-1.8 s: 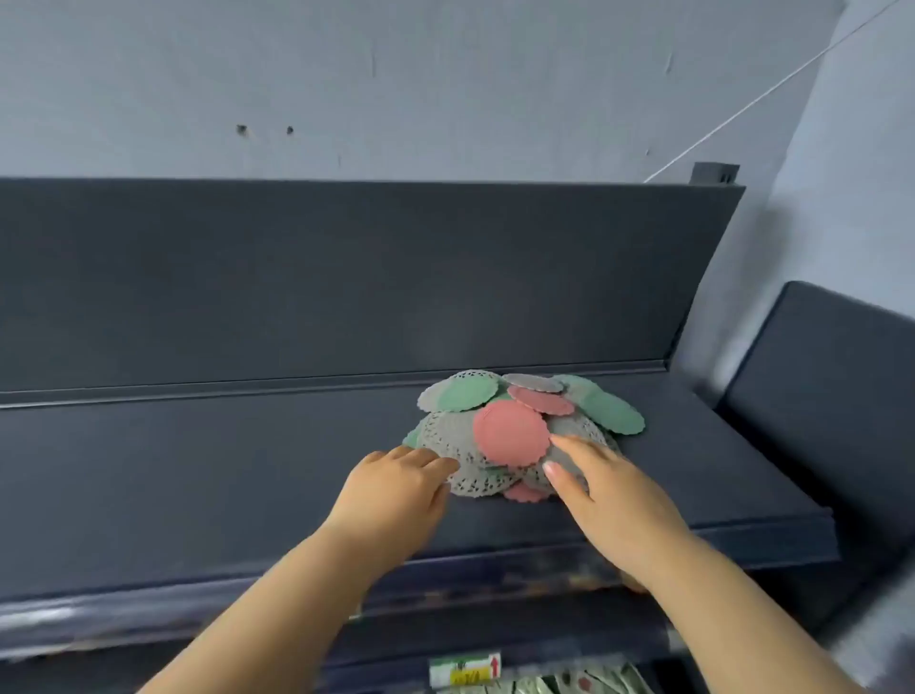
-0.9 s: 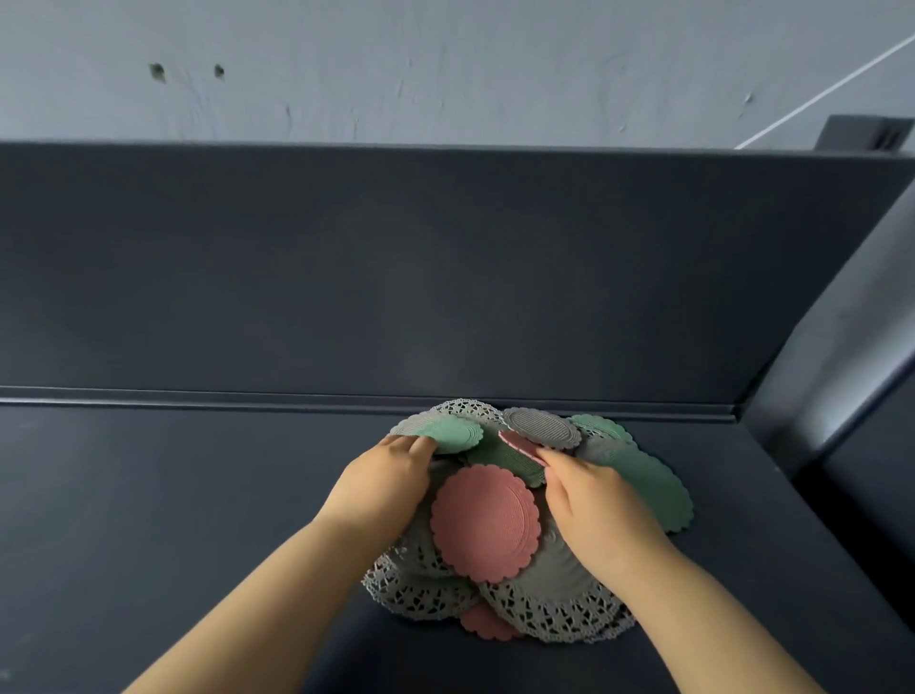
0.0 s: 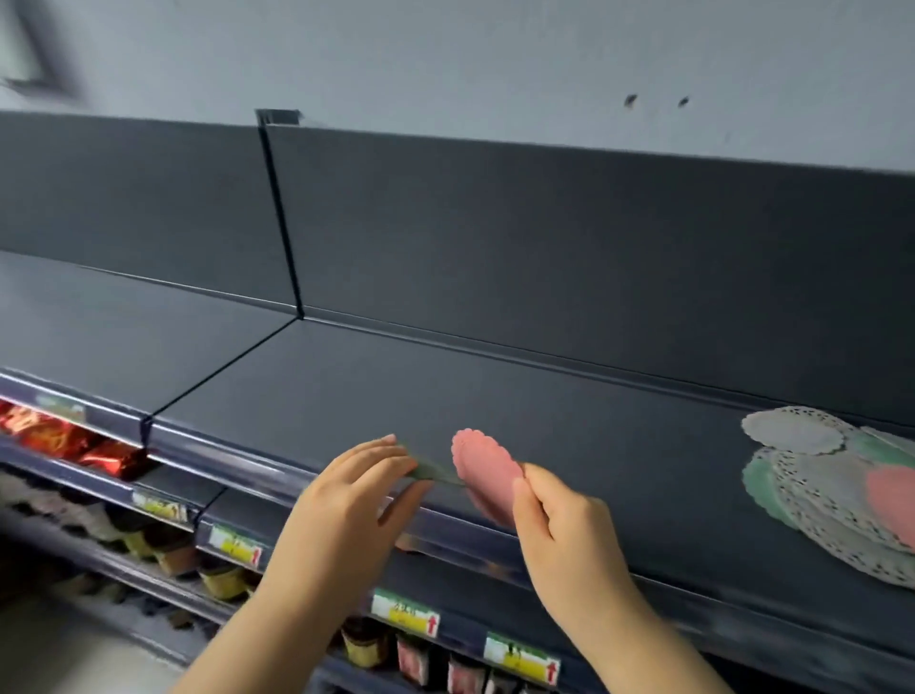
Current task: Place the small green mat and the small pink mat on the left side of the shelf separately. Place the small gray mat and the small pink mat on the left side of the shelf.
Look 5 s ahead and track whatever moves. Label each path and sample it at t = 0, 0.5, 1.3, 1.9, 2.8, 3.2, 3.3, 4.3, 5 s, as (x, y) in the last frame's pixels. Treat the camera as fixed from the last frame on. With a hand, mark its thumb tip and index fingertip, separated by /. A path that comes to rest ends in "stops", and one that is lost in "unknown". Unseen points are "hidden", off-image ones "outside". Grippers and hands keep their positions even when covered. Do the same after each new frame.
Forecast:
small green mat: (432, 472) (364, 444) (306, 329) (291, 354) (301, 347) stops
small pink mat: (488, 474) (412, 458) (400, 369) (348, 335) (364, 366) stops
left hand: (428, 487)/(413, 472) (360, 478)/(354, 458) (296, 343)/(302, 341) (283, 362)/(301, 359) (293, 356)/(305, 353) (302, 362)/(318, 336) (321, 370)/(340, 344) (717, 650)/(727, 603) (815, 543)/(832, 511)
right hand: (519, 477)/(519, 520) (433, 445)/(431, 493) (411, 350)/(402, 367) (349, 325)/(338, 331) (342, 375)/(336, 367) (335, 372)/(340, 351) (345, 378)/(351, 354) outside/(797, 647) outside

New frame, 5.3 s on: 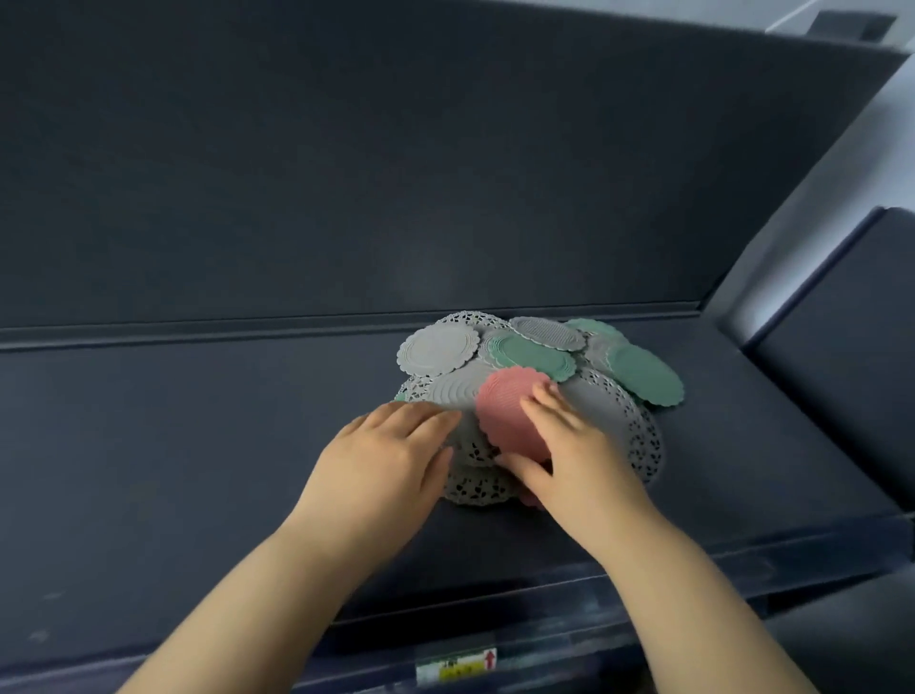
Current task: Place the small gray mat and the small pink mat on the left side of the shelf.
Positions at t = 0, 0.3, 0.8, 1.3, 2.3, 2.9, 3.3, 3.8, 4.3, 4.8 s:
small gray mat: (437, 348) (457, 337) (437, 347) (420, 386) outside outside stops
small pink mat: (516, 411) (544, 396) (546, 396) (500, 351) (45, 372) outside outside outside outside outside
left hand: (440, 458)/(449, 427) (469, 351)/(464, 337) (435, 348)/(431, 345) (422, 412)/(419, 398) outside outside outside outside outside outside
right hand: (496, 445)/(516, 379) (560, 416)/(586, 441) (565, 434)/(581, 445) (524, 361)/(550, 398) (66, 376)/outside outside outside outside outside outside

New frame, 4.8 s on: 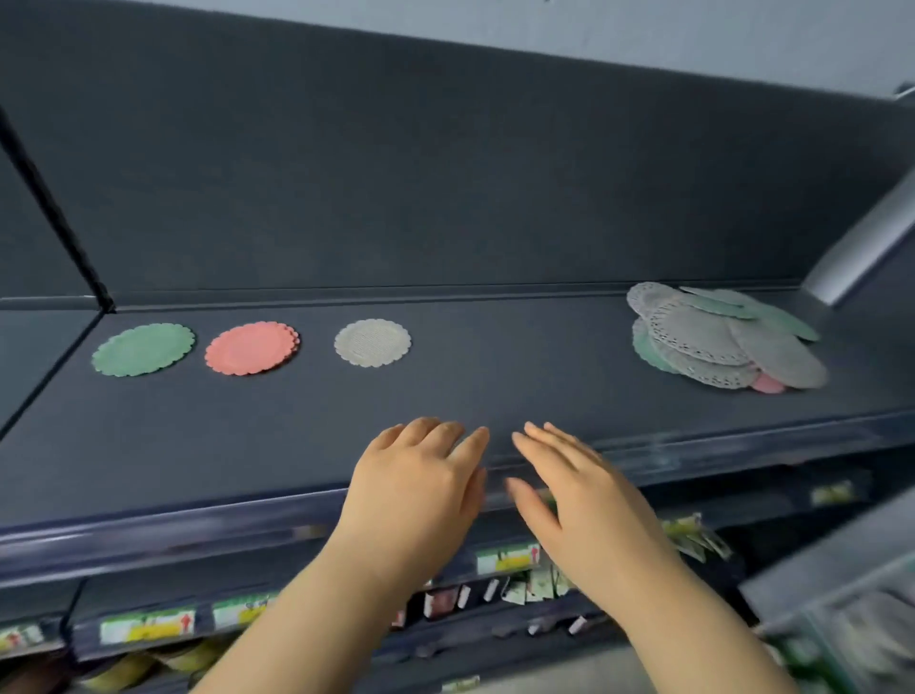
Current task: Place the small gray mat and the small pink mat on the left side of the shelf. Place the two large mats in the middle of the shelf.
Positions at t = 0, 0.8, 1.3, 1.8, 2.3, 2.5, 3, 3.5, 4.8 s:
large gray lace mat: (696, 332) (696, 332) (696, 332) (703, 335) (726, 318) (727, 308) (597, 310) (471, 391) (517, 387)
large gray lace mat: (776, 352) (776, 352) (776, 352) (739, 357) (785, 337) (803, 314) (672, 314) (561, 359) (453, 409)
left hand: (470, 479)/(473, 444) (697, 453)/(702, 420) (691, 383)/(695, 357) (731, 390)/(724, 355) (753, 321)/(728, 331) (754, 306)/(726, 306) (612, 302)/(589, 293) (456, 427)/(483, 410) (418, 455)/(426, 439)
right hand: (503, 474)/(503, 414) (750, 454)/(739, 413) (756, 375)/(753, 347) (789, 360)/(777, 348) (865, 332)/(864, 350) (884, 299)/(886, 315) (741, 290)/(746, 312) (603, 338)/(583, 347) (430, 458)/(422, 418)

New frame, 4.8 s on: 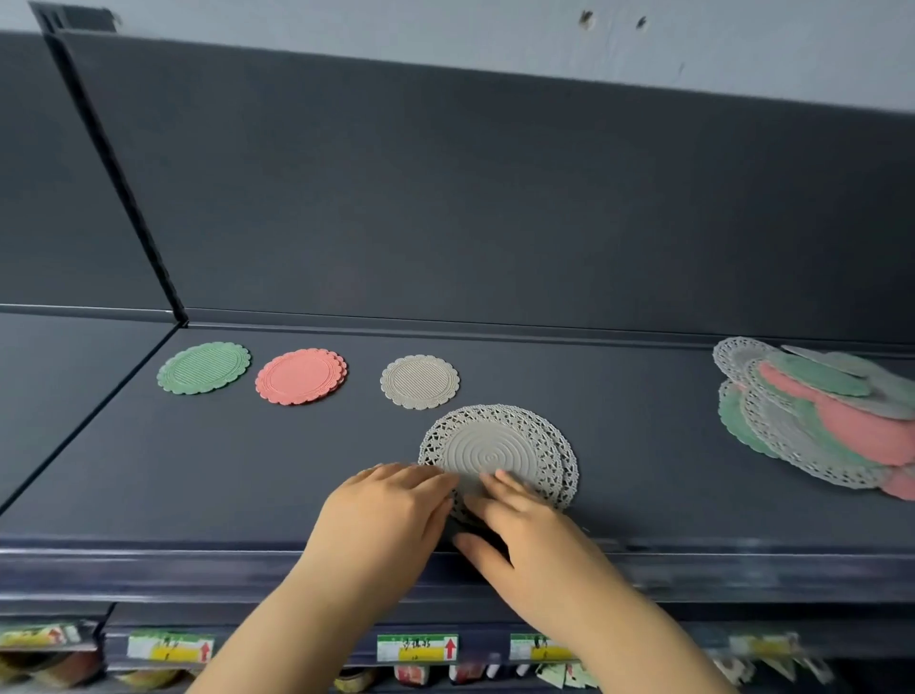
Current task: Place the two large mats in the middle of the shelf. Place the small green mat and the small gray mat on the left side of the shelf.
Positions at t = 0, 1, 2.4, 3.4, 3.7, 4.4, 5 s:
small green mat: (821, 375) (821, 375) (789, 346) (365, 375) (351, 384) (231, 337) (217, 367)
small gray mat: (826, 359) (826, 359) (834, 327) (422, 334) (427, 374) stops
left hand: (442, 519)/(453, 502) (877, 442)/(854, 428) (803, 360)/(807, 353) (360, 391)/(356, 372) (351, 392)/(345, 375) (202, 346)/(209, 337) (205, 386)/(218, 359)
right hand: (454, 528)/(452, 475) (910, 443)/(886, 403) (882, 328)/outside (466, 353)/(437, 321) (430, 384)/(421, 385) (277, 329)/(283, 331) (201, 363)/(209, 353)

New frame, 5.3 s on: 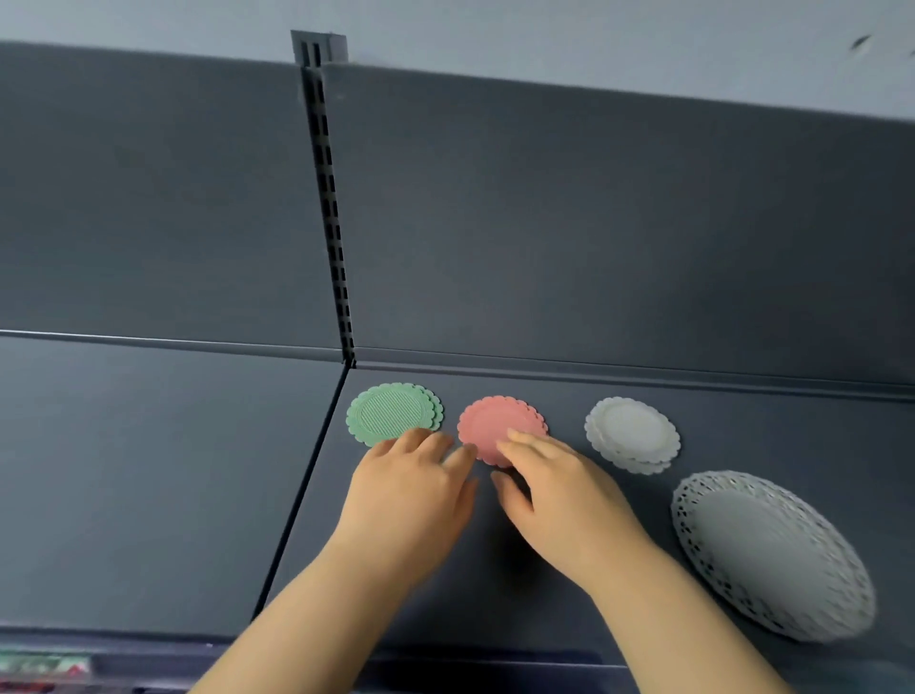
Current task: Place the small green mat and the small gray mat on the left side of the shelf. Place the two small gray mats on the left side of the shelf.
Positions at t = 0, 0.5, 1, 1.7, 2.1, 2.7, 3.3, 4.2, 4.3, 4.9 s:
small gray mat: outside outside outside outside outside outside outside (760, 462) (706, 473) (655, 401)
large gray lace mat: outside outside outside outside outside outside outside (816, 468) (783, 487) (762, 550)
left hand: (464, 492)/(462, 473) outside outside outside outside outside outside (793, 515)/(797, 491) (734, 532)/(745, 507) (648, 448)/(673, 410)
right hand: (496, 468)/(490, 436) outside outside outside outside outside outside (893, 503)/(875, 457) (834, 535)/(803, 493) (792, 510)/(773, 540)

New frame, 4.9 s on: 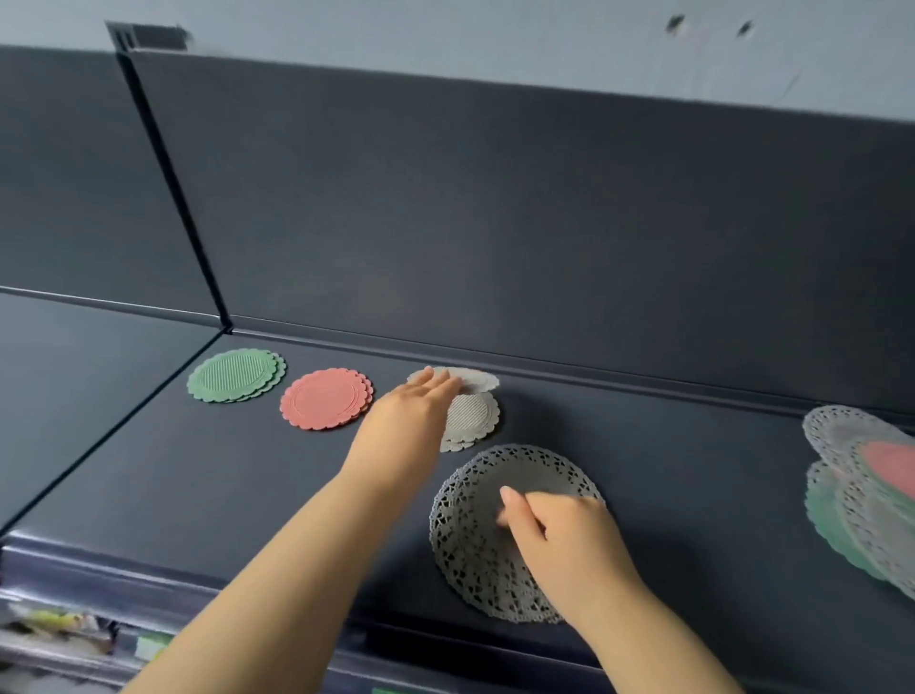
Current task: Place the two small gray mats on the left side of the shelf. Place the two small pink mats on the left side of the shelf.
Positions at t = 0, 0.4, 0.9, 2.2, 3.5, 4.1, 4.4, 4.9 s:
small gray mat: (460, 379) (455, 401) stops
small pink mat: outside outside outside outside (471, 494) (384, 416) (317, 378) (296, 381)
small pink mat: outside outside outside outside (597, 483) (468, 395) (385, 369) (313, 338)
left hand: (422, 419)/(457, 385) (484, 451)/(497, 437) (619, 529)/(613, 516) outside (467, 537)/(479, 508) (377, 451)/(393, 435) (307, 411)/(349, 399) (245, 457)/(273, 423)
right hand: (503, 483)/(512, 518) (503, 493)/(519, 552) (635, 547)/(615, 503) outside (635, 500)/(615, 491) (495, 399)/(480, 386) (409, 380)/(396, 357) (329, 363)/(320, 334)

